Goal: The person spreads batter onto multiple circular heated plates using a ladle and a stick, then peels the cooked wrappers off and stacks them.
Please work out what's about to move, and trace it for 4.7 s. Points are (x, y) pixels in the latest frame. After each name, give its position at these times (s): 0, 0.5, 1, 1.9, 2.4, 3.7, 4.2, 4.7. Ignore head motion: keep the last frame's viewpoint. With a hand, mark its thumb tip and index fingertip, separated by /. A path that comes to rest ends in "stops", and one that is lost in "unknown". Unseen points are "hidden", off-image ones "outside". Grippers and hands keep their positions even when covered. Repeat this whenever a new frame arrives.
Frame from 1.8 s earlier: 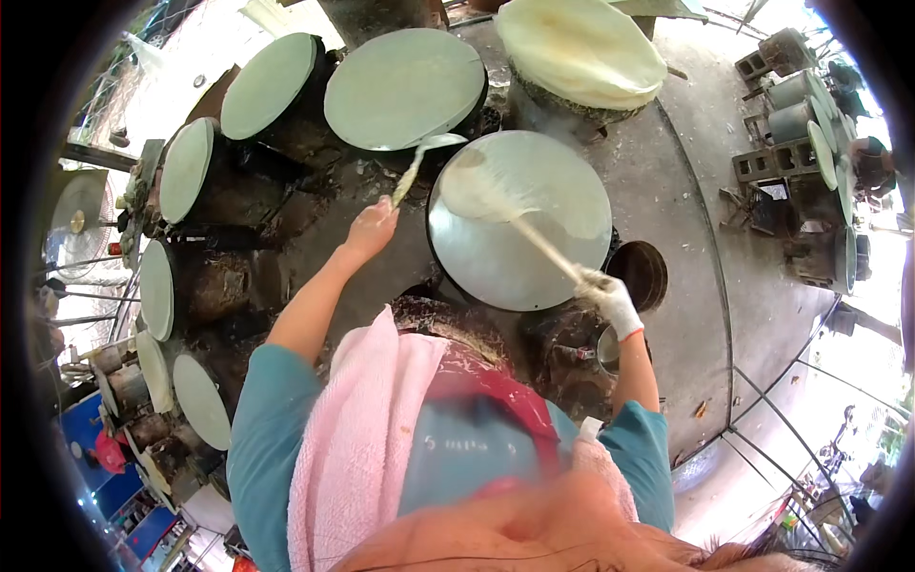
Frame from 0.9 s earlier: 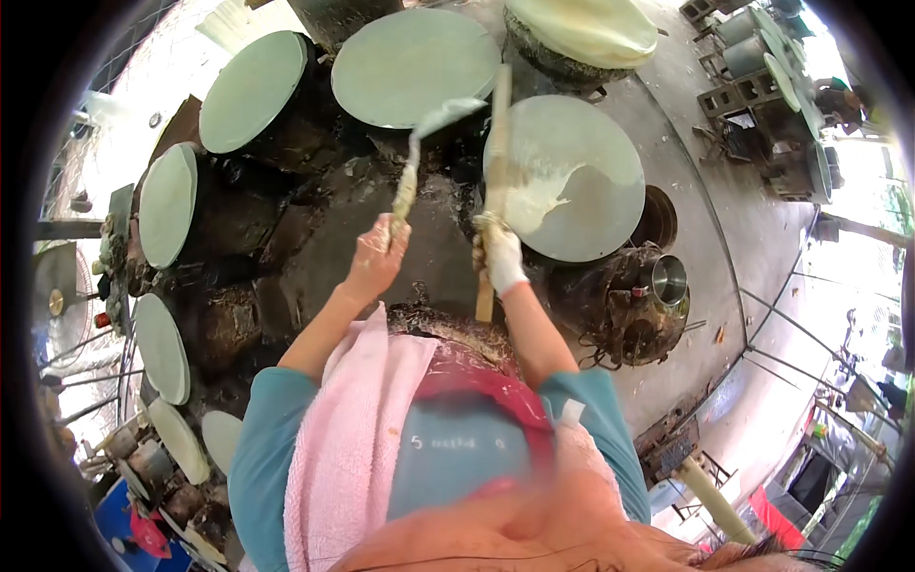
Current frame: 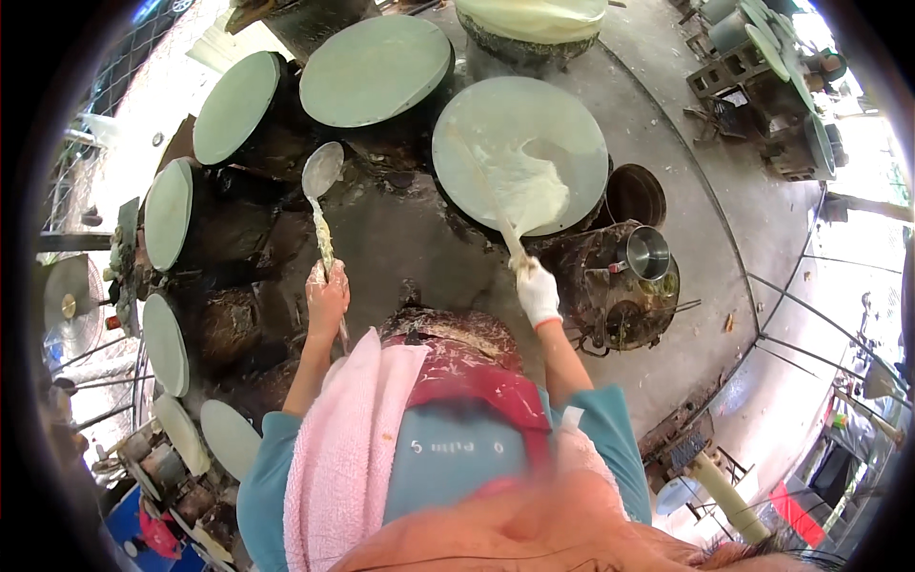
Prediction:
metal ladle with wrapped handle: (319, 220) (328, 237) (325, 247) (491, 139) (522, 183) (169, 349) (153, 358) (160, 369)
long flat wooden stick: (503, 222) (557, 192) (548, 143) (558, 218) (540, 250) (224, 170) (172, 165) (110, 171)
thin round cooked wrapper: (167, 213) (167, 213) (167, 213) (167, 213) (167, 213) (167, 213) (169, 219) (125, 230)
left hand: (343, 263)/(345, 270) (356, 279)/(358, 289) (353, 289)/(357, 299) (498, 160)/(493, 168) (536, 196)/(538, 203) (179, 361)/(181, 354) (163, 371)/(159, 358) (169, 377)/(169, 365)
right hand: (528, 259)/(529, 263) (581, 250)/(586, 239) (579, 204)/(588, 183) (580, 271)/(580, 258) (541, 266)/(539, 258) (252, 176)/(260, 159) (176, 172)/(178, 170) (132, 188)/(134, 178)

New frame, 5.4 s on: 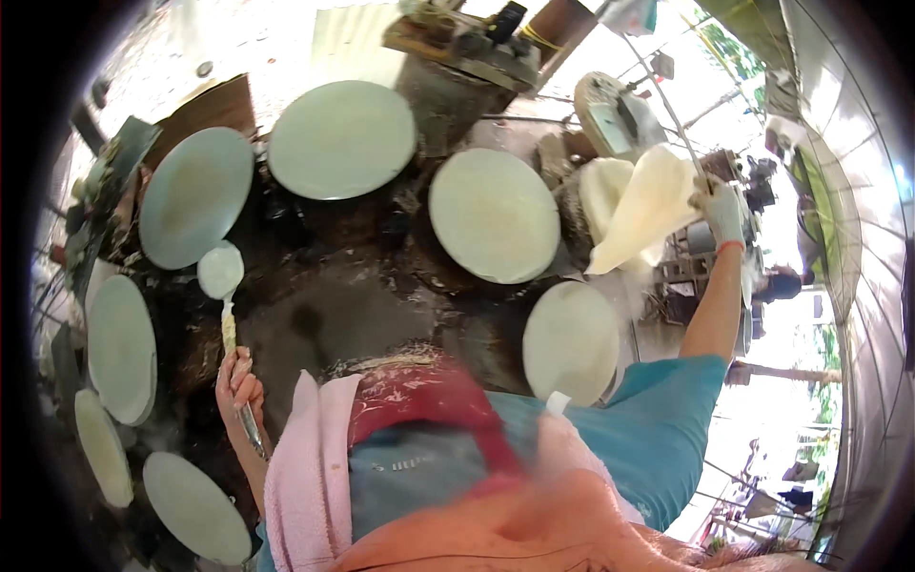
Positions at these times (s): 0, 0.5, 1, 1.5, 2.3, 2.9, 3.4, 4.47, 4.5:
metal ladle with wrapped handle: (229, 319) (290, 379) (322, 569) (318, 559) outside outside (248, 527) (150, 182) (139, 184)
long flat wooden stick: (678, 129) (586, 198) (537, 168) (330, 472) (379, 517) (279, 489) (289, 363) (234, 190) (229, 189)
thin round cooked wrapper: (646, 209) (622, 209) (613, 203) stops
left hand: (227, 355)/(241, 351) (292, 417)/(309, 405) outside/(344, 567) (338, 564)/(338, 563) outside outside (258, 535)/(272, 534) (177, 207)/(171, 203) (169, 211)/(163, 206)
right hand: (697, 200)/(698, 182) (598, 210)/(599, 204) (556, 219)/(560, 211) (387, 462)/(364, 448) (412, 499)/(406, 488) (350, 476)/(328, 464) (353, 385)/(344, 363) (243, 205)/(246, 204) (235, 207)/(237, 209)

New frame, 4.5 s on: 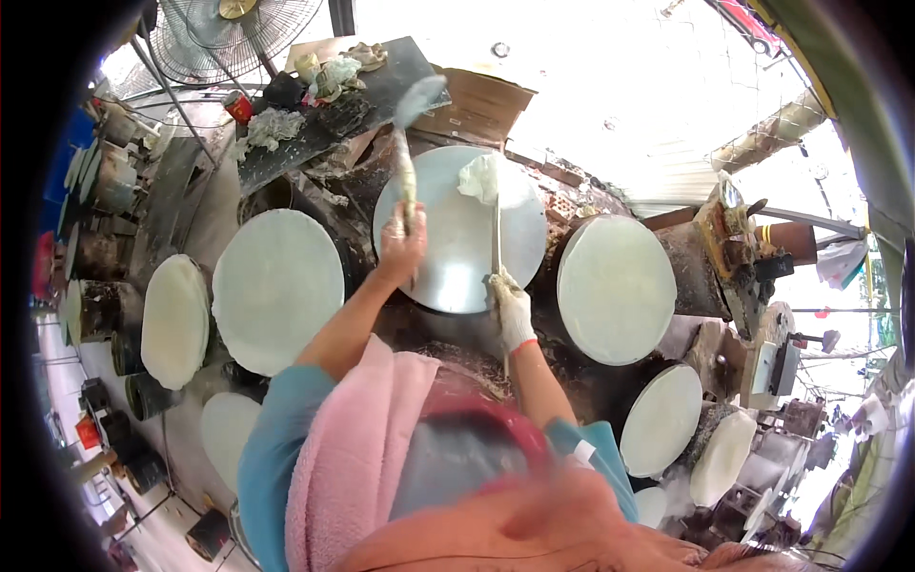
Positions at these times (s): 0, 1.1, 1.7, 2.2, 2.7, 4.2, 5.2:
metal ladle with wrapped handle: (403, 162) (342, 271) (344, 310) (339, 306) (368, 290) (347, 339) (367, 321)
long flat wooden stick: (497, 255) (482, 239) (490, 198) (466, 229) (465, 244) (465, 295) (521, 233)
left hand: (425, 225)/(420, 212) (362, 304)/(371, 316) (368, 331)/(376, 343) (361, 334)/(355, 335) (370, 319)/(359, 321) (381, 383)/(377, 378) (392, 362)/(393, 374)
right hand: (496, 283)/(493, 278) (517, 266)/(509, 263) (536, 227)/(529, 218) (523, 241)/(514, 238) (527, 252)/(519, 250) (506, 335)/(509, 335) (524, 283)/(535, 264)

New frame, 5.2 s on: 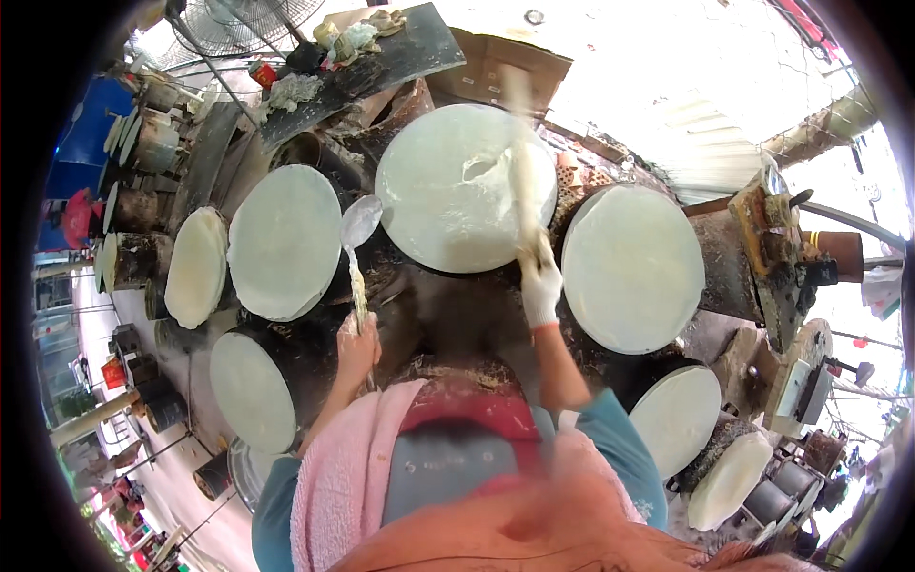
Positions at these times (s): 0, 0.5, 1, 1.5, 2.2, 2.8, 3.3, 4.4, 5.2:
metal ladle with wrapped handle: (355, 272) (379, 240) (454, 171) (459, 226) (293, 350) (256, 400) (390, 365) (682, 346) (720, 462)
long flat wooden stick: (525, 193) (516, 236) (534, 258) (485, 275) (424, 292) (550, 362) (670, 396) (786, 419) (723, 534)
thin round cooked wrapper: (675, 420) (675, 420) (675, 420) (675, 420) (675, 420) (675, 420) (675, 420) (713, 449) (723, 459)
left hand: (374, 314)/(375, 326) (396, 276)/(396, 288) (459, 182)/(457, 191) (477, 232)/(478, 239) (301, 357)/(316, 361) (256, 422)/(269, 424) (359, 390)/(381, 409) (662, 350)/(653, 371) (704, 470)/(693, 482)
right hand: (524, 247)/(540, 228) (532, 278)/(525, 270) (531, 306)/(540, 293) (484, 291)/(477, 291) (467, 337)/(465, 315) (535, 404)/(556, 393) (626, 428)/(659, 430) (742, 457)/(752, 450) (719, 516)/(719, 522)

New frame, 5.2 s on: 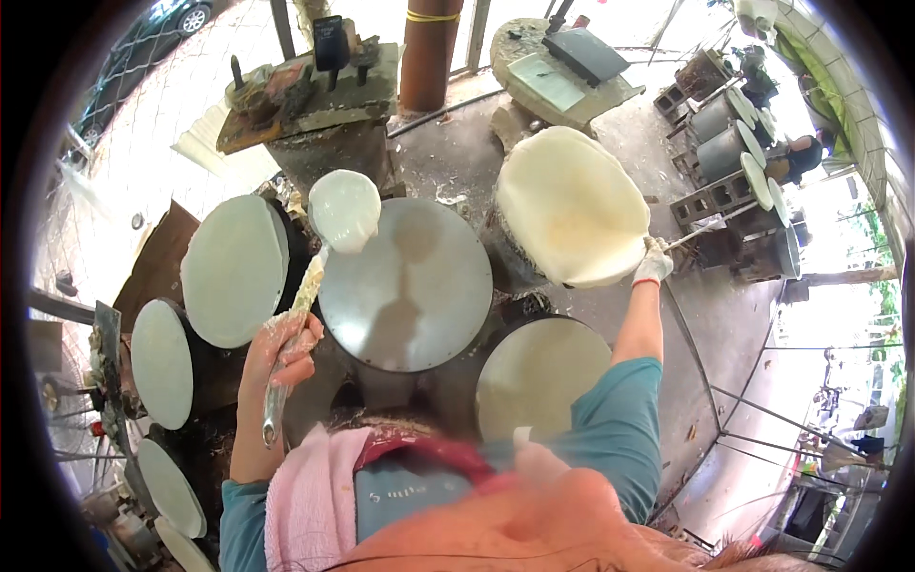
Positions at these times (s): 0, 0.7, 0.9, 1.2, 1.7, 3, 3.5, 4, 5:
metal ladle with wrapped handle: (312, 280) (425, 282) (415, 270) (340, 224) (305, 264) (279, 312) (311, 307) (305, 338) (277, 351)
long flat wooden stick: (683, 239) (585, 318) (476, 307) (446, 323) (444, 305) (427, 289) (418, 307) (374, 328) (400, 354)
left hand: (294, 315)/(316, 333) (420, 312)/(412, 313) (398, 298)/(390, 279) (344, 259)/(335, 249) (307, 314)/(308, 307) (291, 346)/(286, 338) (298, 335)/(292, 324) (294, 382)/(293, 370) (291, 402)/(290, 397)
right hand: (650, 237)/(660, 240) (569, 314)/(579, 295) (471, 373)/(491, 357) (435, 356)/(449, 348) (450, 350)/(460, 337) (464, 318)/(458, 310) (459, 332)/(455, 323) (365, 353)/(368, 357) (410, 389)/(418, 390)

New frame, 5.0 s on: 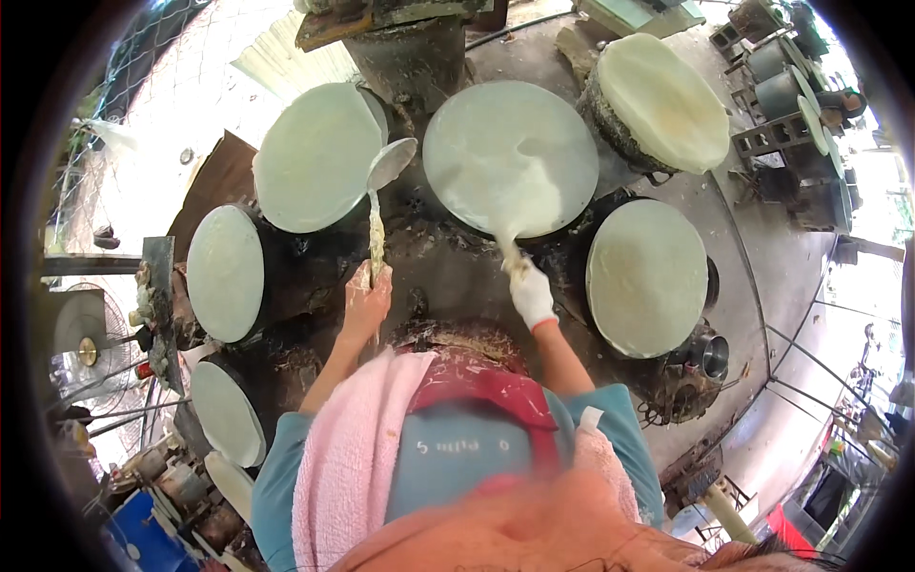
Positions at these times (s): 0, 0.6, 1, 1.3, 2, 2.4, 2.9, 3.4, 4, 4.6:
metal ladle with wrapped handle: (376, 222) (402, 219) (395, 232) (421, 209) (505, 129) (486, 185) (438, 177) (316, 245) (193, 286) (187, 315)
long flat wooden stick: (503, 229) (561, 189) (540, 111) (558, 210) (544, 222) (543, 245) (523, 230) (596, 182) (428, 207) (346, 76)
left hand: (389, 277)/(388, 271) (415, 266)/(416, 274) (407, 280)/(408, 288) (432, 254)/(431, 265) (508, 147)/(502, 155) (499, 198)/(498, 198) (419, 204)/(439, 210) (293, 272)/(317, 275) (192, 311)/(201, 310) (191, 340)/(196, 332)
right hand: (514, 264)/(519, 269) (565, 233)/(581, 216) (562, 163)/(571, 145) (563, 255)/(561, 247) (561, 277)/(563, 265) (539, 264)/(540, 256) (533, 268)/(535, 256) (578, 200)/(599, 196) (411, 232)/(431, 211) (365, 116)/(383, 90)

